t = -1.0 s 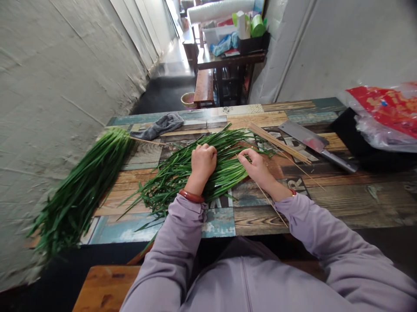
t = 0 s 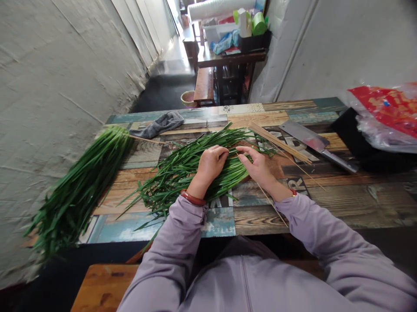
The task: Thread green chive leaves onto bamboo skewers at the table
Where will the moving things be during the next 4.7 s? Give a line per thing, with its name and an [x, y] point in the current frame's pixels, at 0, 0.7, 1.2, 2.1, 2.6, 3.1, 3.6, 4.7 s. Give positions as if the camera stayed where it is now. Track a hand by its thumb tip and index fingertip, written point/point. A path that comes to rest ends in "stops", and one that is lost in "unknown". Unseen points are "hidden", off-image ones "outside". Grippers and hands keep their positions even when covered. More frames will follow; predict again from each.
left hand: [227, 153]/[230, 155] [226, 155]/[229, 157] [229, 155]/[231, 157] [232, 153]/[234, 155] [231, 154]/[235, 155] [231, 156]/[236, 156] [222, 152]/[228, 152] [219, 154]/[222, 153]

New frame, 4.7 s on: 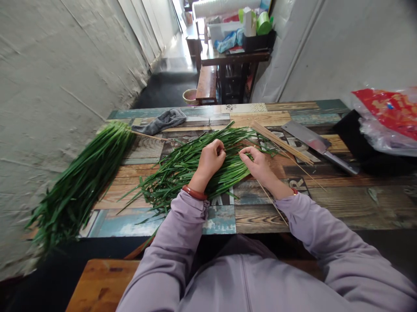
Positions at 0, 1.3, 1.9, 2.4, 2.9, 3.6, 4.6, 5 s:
left hand: [221, 152]/[224, 151] [237, 152]/[237, 151] [229, 151]/[234, 151] [230, 153]/[235, 152] [230, 153]/[236, 153] [231, 154]/[236, 154] [230, 153]/[233, 153] [218, 147]/[221, 149]

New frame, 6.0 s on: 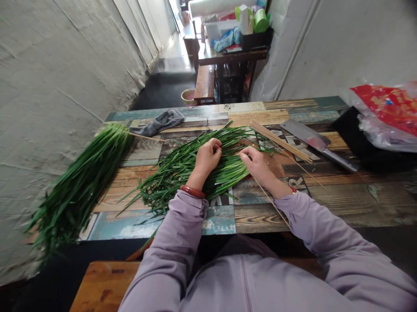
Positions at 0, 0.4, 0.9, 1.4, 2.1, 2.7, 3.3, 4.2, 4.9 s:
left hand: [219, 150]/[223, 148] [220, 149]/[223, 150] [219, 149]/[223, 150] [227, 153]/[226, 154] [230, 151]/[229, 155] [232, 152]/[229, 157] [233, 152]/[232, 155] [235, 153]/[234, 156] [236, 155]/[234, 158]

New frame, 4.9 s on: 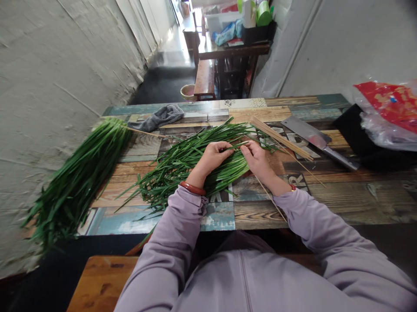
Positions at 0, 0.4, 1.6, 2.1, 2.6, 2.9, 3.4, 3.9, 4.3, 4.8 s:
left hand: [236, 151]/[234, 155] [233, 147]/[234, 151] [228, 151]/[232, 149] [229, 152]/[234, 149] [228, 151]/[234, 150] [228, 151]/[234, 150] [229, 153]/[236, 152] [231, 147]/[232, 148] [231, 144]/[234, 146] [232, 147]/[237, 149]
right hand: [242, 146]/[240, 149] [241, 147]/[240, 150] [241, 147]/[240, 150] [241, 147]/[240, 150] [242, 147]/[240, 150] [242, 147]/[240, 150] [246, 145]/[242, 141] [251, 143]/[240, 149] stops

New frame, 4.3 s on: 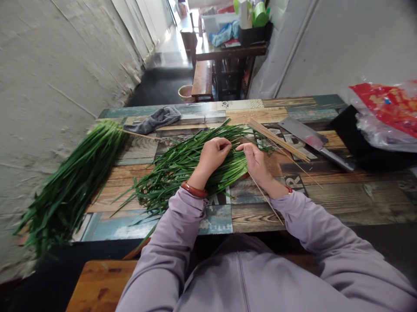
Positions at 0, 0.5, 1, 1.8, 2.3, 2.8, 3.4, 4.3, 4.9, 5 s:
bamboo skewer: [261, 192] [261, 192] [261, 192] [261, 193] [261, 193] [265, 191] [237, 140] hidden [194, 105] [198, 109]
bunch of green chive leaves: [227, 172] [227, 172] [227, 171] [226, 172] [227, 172] [223, 169] [178, 219] [119, 193] [149, 196] [151, 198]
left hand: [228, 146]/[231, 149] [228, 150]/[234, 151] [229, 150]/[234, 152] [229, 150]/[233, 149] [232, 154]/[234, 156] [228, 148]/[228, 151] unknown
right hand: [247, 146]/[237, 151] [246, 146]/[236, 151] [246, 146]/[237, 152] [246, 146]/[236, 151] [247, 146]/[236, 151] [238, 143]/[233, 143] [165, 131]/[159, 135] unknown

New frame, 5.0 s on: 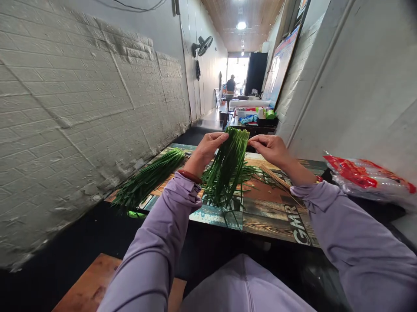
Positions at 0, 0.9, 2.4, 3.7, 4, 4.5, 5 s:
bamboo skewer: [250, 141] [250, 146] [255, 152] stops
bunch of green chive leaves: [230, 161] [232, 167] [241, 173] stops
left hand: [230, 135]/[229, 146] [239, 129]/[243, 125] [243, 154]/[241, 154] [233, 154]/[233, 155] [234, 156]/[234, 156] [230, 153]/[231, 151] unknown
right hand: [250, 142]/[246, 147] [249, 147]/[247, 151] [257, 154]/[255, 158] stops

